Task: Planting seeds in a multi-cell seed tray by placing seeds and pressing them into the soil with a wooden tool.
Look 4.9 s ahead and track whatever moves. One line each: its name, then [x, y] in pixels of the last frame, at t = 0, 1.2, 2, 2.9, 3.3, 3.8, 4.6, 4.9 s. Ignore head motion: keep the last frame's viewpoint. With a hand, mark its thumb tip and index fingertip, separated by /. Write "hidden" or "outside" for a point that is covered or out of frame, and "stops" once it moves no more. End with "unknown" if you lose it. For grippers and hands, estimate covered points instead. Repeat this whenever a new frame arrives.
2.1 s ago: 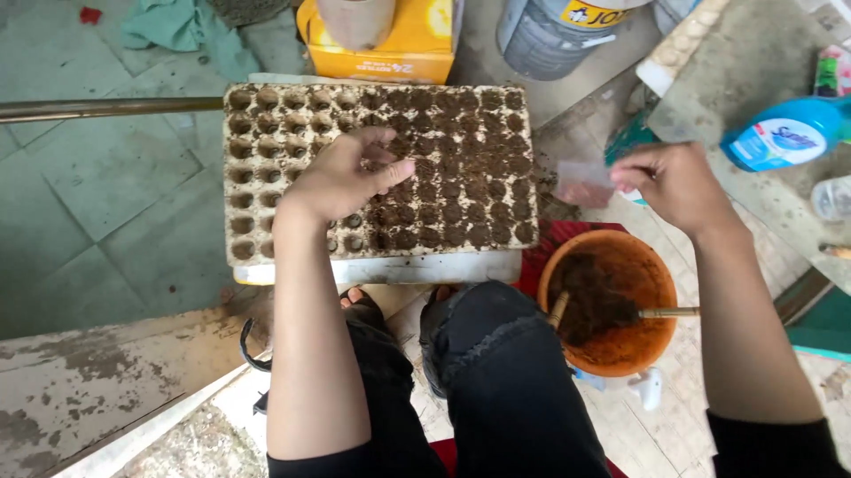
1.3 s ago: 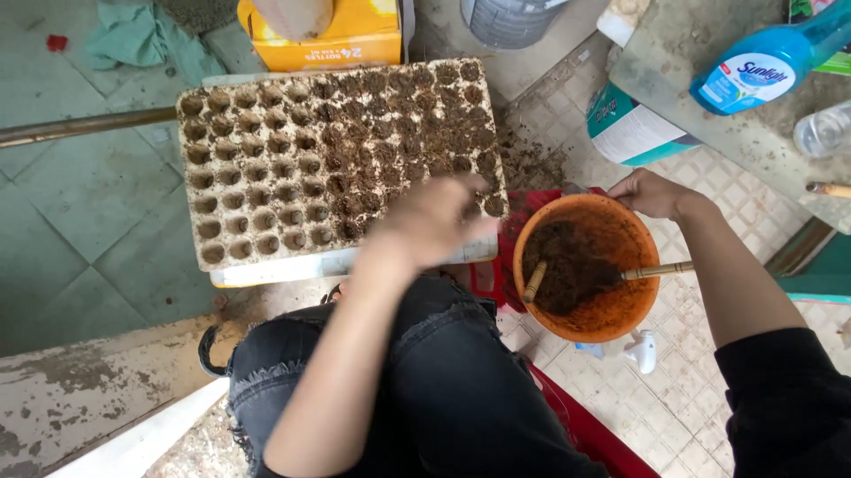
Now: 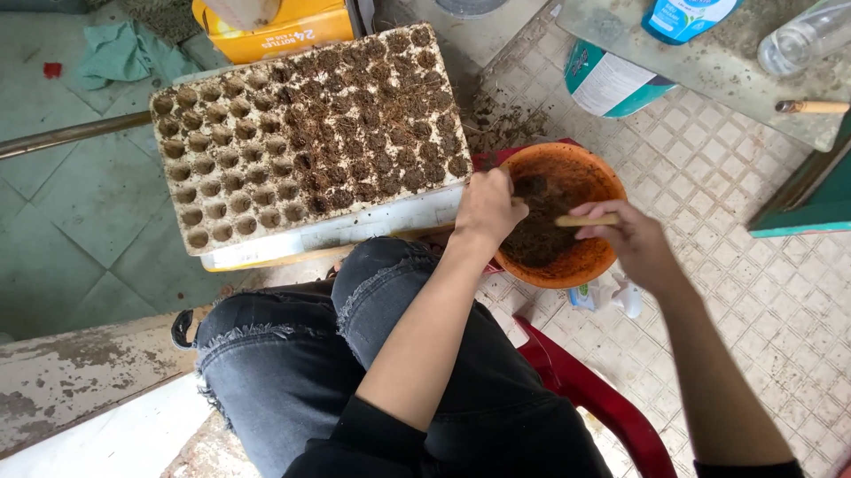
mini trowel with light wooden handle: [574, 220] [613, 235] [605, 210] [583, 214] [581, 217] [581, 216] [573, 219] [587, 217]
small garden tool with soil-stained wooden handle: [521, 202] [549, 205] [548, 196] hidden hidden [534, 188] stops
left hand: [515, 206]/[511, 200] [551, 206]/[534, 220] [545, 198]/[540, 208] [532, 192]/[528, 195] [531, 195]/[527, 194] [535, 194]/[529, 190] [533, 196]/[526, 194] [544, 193]/[540, 201]
right hand: [592, 229]/[585, 222] [617, 227]/[626, 225] [617, 183]/[617, 193] [599, 193]/[602, 200] [610, 193]/[606, 201] [605, 191]/[600, 201] [593, 198]/[591, 205] [613, 196]/[613, 203]

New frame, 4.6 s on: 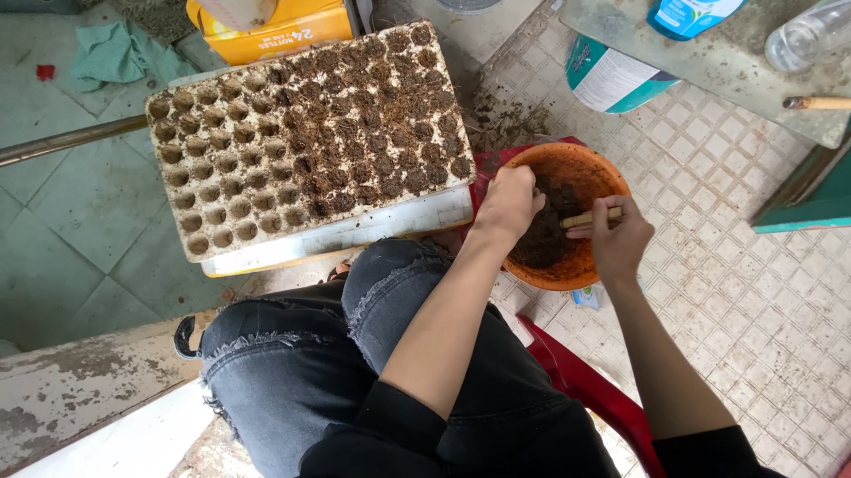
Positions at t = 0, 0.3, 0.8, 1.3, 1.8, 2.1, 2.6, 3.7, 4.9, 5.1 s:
mini trowel with light wooden handle: [577, 220] [592, 219] [598, 212] [582, 219] [575, 224] [570, 220] [569, 219] [564, 220] [581, 212] [559, 186]
small garden tool with soil-stained wooden handle: [540, 193] [541, 194] [541, 191] hidden hidden hidden hidden hidden [507, 136] [334, 100]
left hand: [537, 198]/[529, 197] [548, 196]/[544, 204] [545, 195]/[544, 196] [545, 189]/[538, 201] [531, 212]/[525, 207] [532, 197]/[527, 194] [524, 200]/[520, 195] [521, 202]/[519, 196] [513, 139]/[485, 147] [355, 103]/[357, 131]
right hand: [598, 200]/[596, 207] [618, 199]/[618, 205] [631, 194]/[629, 199] [607, 201]/[608, 207] [593, 204]/[595, 211] [590, 203]/[590, 207] [594, 205]/[591, 210] [585, 203]/[582, 207] [610, 191]/[612, 194] [593, 160]/[592, 170]

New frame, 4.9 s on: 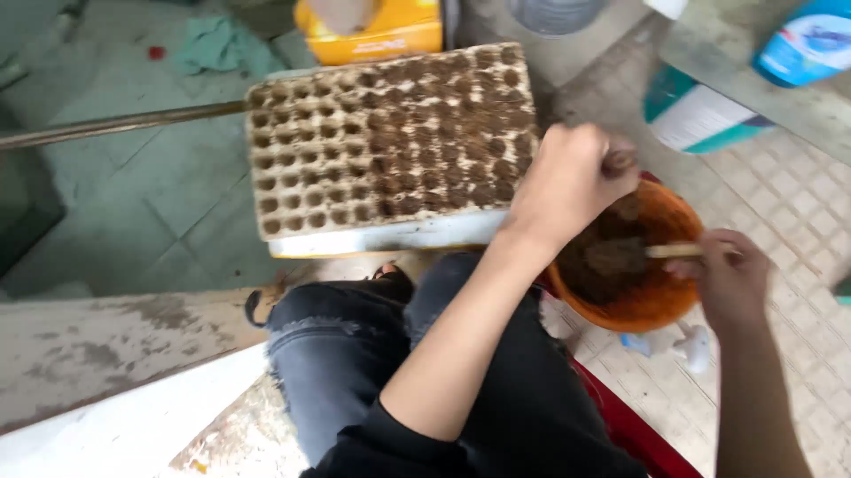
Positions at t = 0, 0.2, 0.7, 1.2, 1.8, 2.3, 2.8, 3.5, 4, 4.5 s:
mini trowel with light wooden handle: [661, 251] [643, 221] [420, 159] [398, 158] [375, 130] [376, 137] [381, 141] [382, 159] [373, 159] [378, 154]
small garden tool with soil-stained wooden handle: [617, 165] [462, 111] [294, 150] [305, 148] [276, 140] [279, 137] [283, 143] [296, 157] [280, 154] [282, 153]
left hand: [621, 169]/[593, 173] [480, 116]/[480, 142] [299, 149]/[301, 150] [308, 160]/[304, 152] [286, 145]/[281, 144] [292, 143]/[281, 135] [293, 150]/[288, 144] [300, 170]/[292, 156] [283, 163]/[277, 152] [297, 166]/[277, 153]
right hand: [698, 234]/[699, 238] [686, 199]/[683, 209] [432, 130]/[434, 136] [411, 126]/[415, 129] [382, 111]/[387, 110] [388, 118]/[390, 121] [391, 111]/[395, 120] [389, 133]/[397, 135] [385, 147]/[387, 145] [387, 133]/[389, 137]

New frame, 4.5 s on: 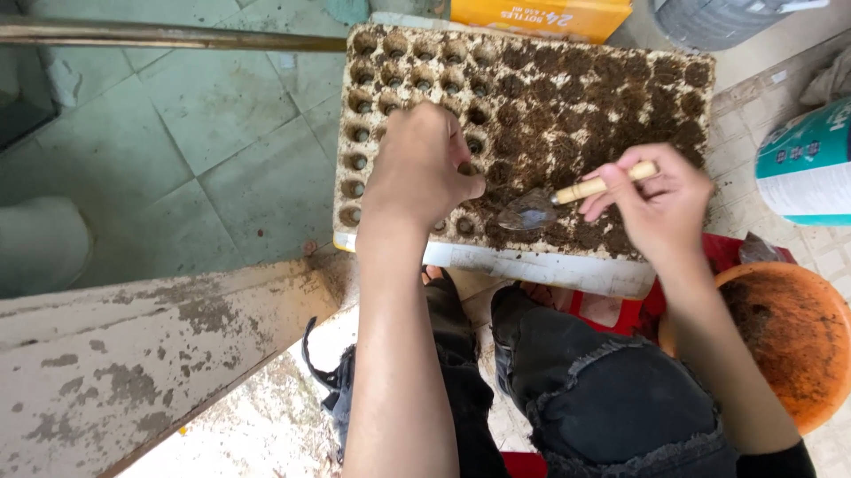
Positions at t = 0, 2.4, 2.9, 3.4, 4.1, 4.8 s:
mini trowel with light wooden handle: [574, 193] [585, 68] [575, 109] [591, 118] [583, 215] [593, 198]
small garden tool with soil-stained wooden handle: [467, 170] [583, 102] [564, 152] [552, 164] [494, 191] [526, 187]
left hand: [478, 193]/[462, 171] [598, 79]/[585, 77] [587, 127]/[580, 118] [590, 137]/[569, 150] [501, 211]/[492, 199] [529, 211]/[516, 195]

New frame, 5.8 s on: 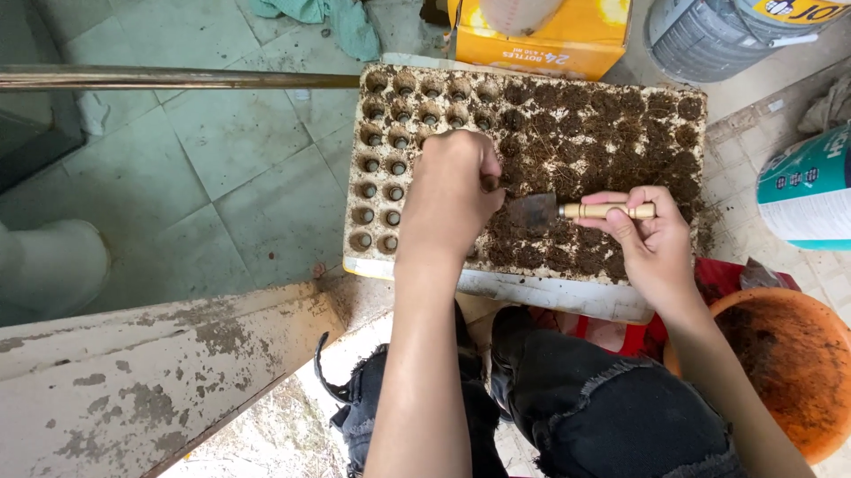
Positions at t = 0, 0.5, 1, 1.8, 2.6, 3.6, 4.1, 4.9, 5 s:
small garden tool with soil-stained wooden handle: [491, 183] [474, 187] [478, 191] [464, 188] [478, 193] [465, 175] [461, 177] [482, 174] [486, 171]
left hand: [487, 197]/[497, 195] [474, 200]/[471, 196] [483, 212]/[479, 193] [468, 205]/[460, 187] [473, 209]/[471, 188] [474, 190]/[464, 179] [471, 194]/[463, 177] [485, 191]/[484, 174] [490, 188]/[489, 176]
right hand: [612, 212]/[619, 212] [613, 208]/[624, 222] [624, 210]/[625, 220] [608, 200]/[619, 224] [605, 212]/[613, 206] [615, 189]/[623, 186] [615, 191]/[623, 191] [610, 202]/[620, 205] [624, 201]/[633, 203]

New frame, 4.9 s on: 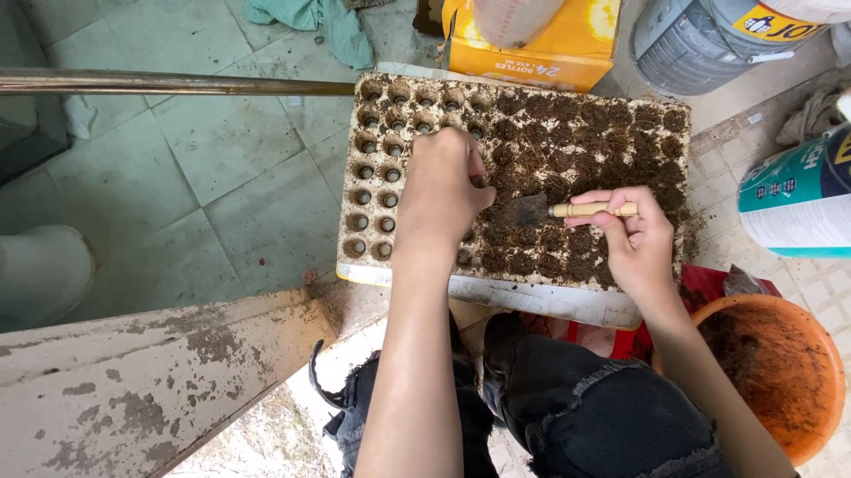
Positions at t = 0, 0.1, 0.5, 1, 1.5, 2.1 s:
small garden tool with soil-stained wooden handle: [477, 182] [481, 179] [483, 172] [482, 165] [490, 169] [487, 171]
left hand: [480, 198]/[479, 182] [485, 196]/[484, 184] [488, 184]/[486, 171] [484, 179]/[485, 165] [493, 185]/[493, 166] [489, 184]/[492, 165]

